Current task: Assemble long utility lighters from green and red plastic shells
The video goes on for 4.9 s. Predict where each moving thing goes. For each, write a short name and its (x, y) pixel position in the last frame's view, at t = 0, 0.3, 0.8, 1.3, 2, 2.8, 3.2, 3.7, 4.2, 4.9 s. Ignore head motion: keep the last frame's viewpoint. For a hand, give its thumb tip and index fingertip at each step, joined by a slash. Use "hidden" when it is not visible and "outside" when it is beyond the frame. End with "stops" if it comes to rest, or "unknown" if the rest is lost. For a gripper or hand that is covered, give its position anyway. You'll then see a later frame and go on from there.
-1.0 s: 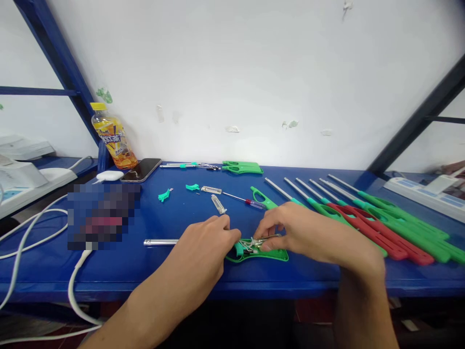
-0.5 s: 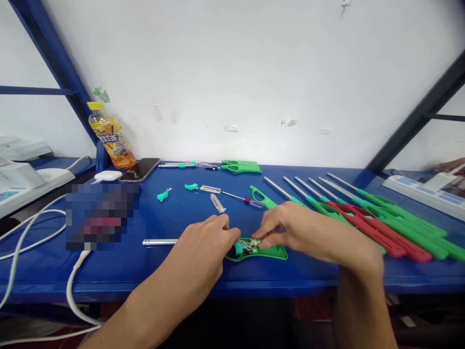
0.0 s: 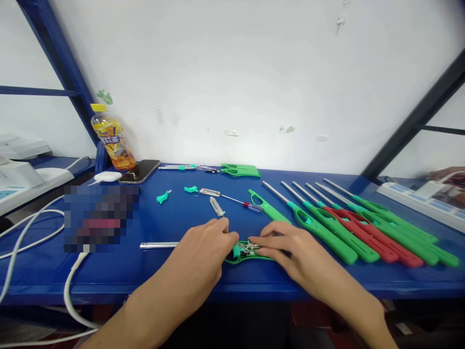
green plastic lighter shell cover: (270, 209) (270, 209) (270, 209) (270, 209) (270, 211) (283, 194) (259, 230) (255, 221) (255, 220) (246, 237)
left hand: (211, 246)/(227, 256) (210, 247)/(230, 257) (213, 253)/(239, 251) (213, 257)/(240, 252) (213, 258)/(237, 250) (212, 242)/(227, 253) (218, 222)/(226, 220) (215, 225)/(224, 220) (211, 216)/(217, 216) (213, 231)/(217, 232)
right hand: (260, 248)/(246, 246) (263, 251)/(248, 243) (264, 254)/(248, 255) (264, 254)/(246, 251) (275, 217)/(270, 210) (294, 200)/(289, 197) (275, 231)/(272, 233) (267, 222)/(261, 214) (274, 196)/(263, 232) (256, 247)/(255, 237)

